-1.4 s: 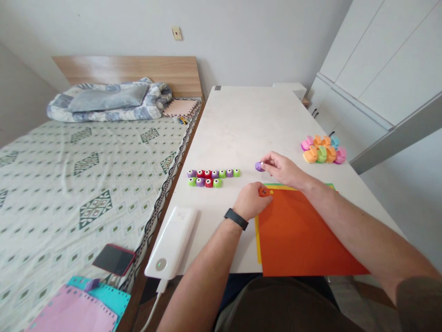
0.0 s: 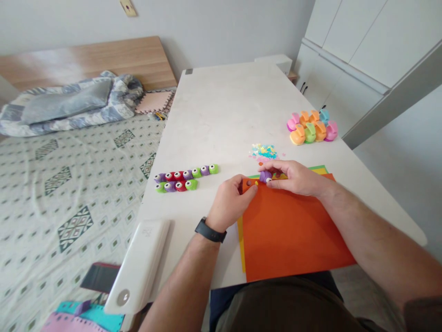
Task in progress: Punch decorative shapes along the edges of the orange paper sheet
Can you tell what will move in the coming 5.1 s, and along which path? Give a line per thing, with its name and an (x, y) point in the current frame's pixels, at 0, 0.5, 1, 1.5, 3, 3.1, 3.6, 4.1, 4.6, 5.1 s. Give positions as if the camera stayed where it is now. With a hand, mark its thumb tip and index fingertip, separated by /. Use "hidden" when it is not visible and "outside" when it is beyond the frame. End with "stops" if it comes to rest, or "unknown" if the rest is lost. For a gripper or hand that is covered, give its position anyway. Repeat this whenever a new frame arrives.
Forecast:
right hand: (268, 183)/(258, 170) (269, 183)/(257, 170) (269, 183)/(258, 169) (268, 183)/(258, 169) (267, 178)/(260, 168) (267, 177)/(260, 168) (268, 185)/(258, 173) (268, 186)/(256, 174) (268, 186)/(257, 177) (268, 187)/(261, 182)

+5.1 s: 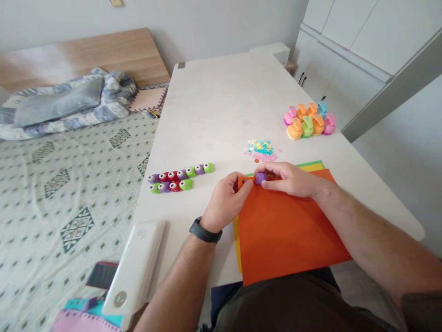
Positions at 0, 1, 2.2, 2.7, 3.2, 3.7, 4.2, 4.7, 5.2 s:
small purple craft punch: (261, 178) (260, 179) (262, 170) (266, 158) (268, 155) (267, 156) (268, 153) (298, 139) (299, 142)
right hand: (263, 186)/(255, 180) (260, 185)/(255, 181) (261, 178)/(257, 172) (270, 153)/(264, 161) (272, 149)/(267, 159) (269, 152)/(265, 157) (271, 149)/(267, 153) (291, 144)/(300, 135) (300, 143)/(301, 136)

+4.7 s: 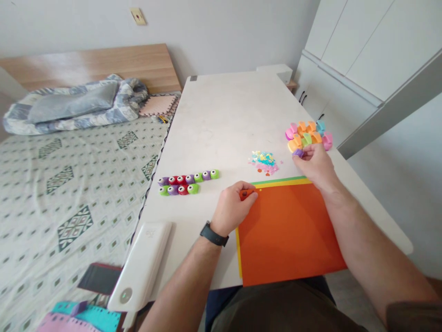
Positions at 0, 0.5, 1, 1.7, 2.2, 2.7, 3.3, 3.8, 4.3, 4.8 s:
small green craft punch: (215, 174) (215, 174) (215, 174) (215, 174) (222, 164) (263, 179) (265, 182) (264, 187) stops
right hand: (292, 157)/(301, 150) (300, 156)/(301, 151) (298, 156)/(302, 151) (221, 175)/(220, 167) (222, 167)/(224, 162) (264, 187)/(257, 177) (267, 189)/(258, 179) (266, 195)/(255, 185) (265, 194)/(256, 182) (266, 194)/(259, 187)

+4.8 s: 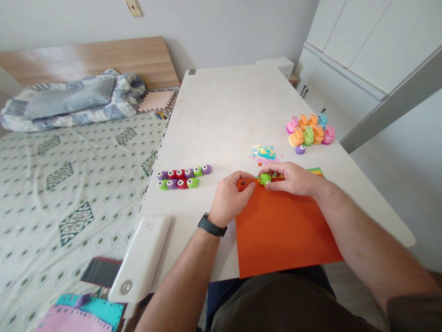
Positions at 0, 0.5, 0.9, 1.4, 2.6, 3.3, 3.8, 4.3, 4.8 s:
small green craft punch: (265, 179) (265, 180) (265, 180) (265, 183) (266, 171) (272, 156) (271, 157) (297, 139) (304, 144)
left hand: (254, 184)/(254, 181) (255, 184)/(254, 181) (257, 184)/(254, 181) (270, 191)/(261, 180) (260, 189)/(257, 181) stops
right hand: (266, 187)/(259, 180) (266, 188)/(261, 182) (266, 189)/(261, 183) (268, 189)/(261, 185) (266, 179)/(260, 169) (274, 150)/(270, 159) (271, 153)/(269, 157) (295, 141)/(296, 136) unknown

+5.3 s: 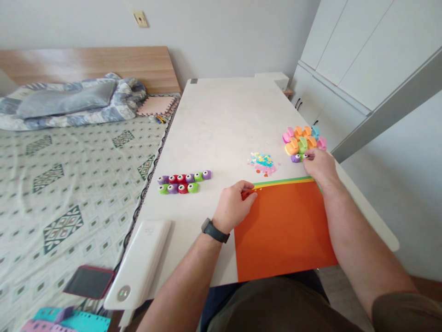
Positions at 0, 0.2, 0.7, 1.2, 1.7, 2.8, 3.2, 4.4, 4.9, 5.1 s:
small purple craft punch: (207, 174) (207, 174) (207, 174) (207, 175) (221, 164) (266, 181) (265, 185) stops
right hand: (304, 159)/(304, 154) (306, 160)/(303, 154) (286, 153)/(285, 145) (208, 178)/(205, 170) (218, 168)/(220, 163) (269, 187)/(260, 176) (267, 191)/(257, 181) stops

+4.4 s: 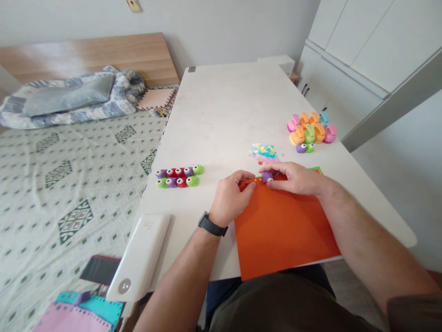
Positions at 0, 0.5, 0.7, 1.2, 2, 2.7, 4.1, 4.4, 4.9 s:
small purple craft punch: (267, 177) (267, 177) (267, 177) (266, 179) (265, 180) (265, 181) (270, 159) stops
left hand: (255, 183)/(255, 179) (254, 183)/(256, 179) (255, 183)/(256, 179) (256, 184)/(255, 179) (271, 191)/(264, 178) (270, 190)/(263, 180) (258, 187)/(261, 176) (263, 188)/(266, 174) (265, 187)/(265, 170)
right hand: (269, 186)/(258, 173) (268, 184)/(257, 174) (268, 184)/(259, 176) (267, 186)/(261, 181) (267, 187)/(257, 180) (267, 187)/(260, 183) (274, 153)/(268, 162) stops

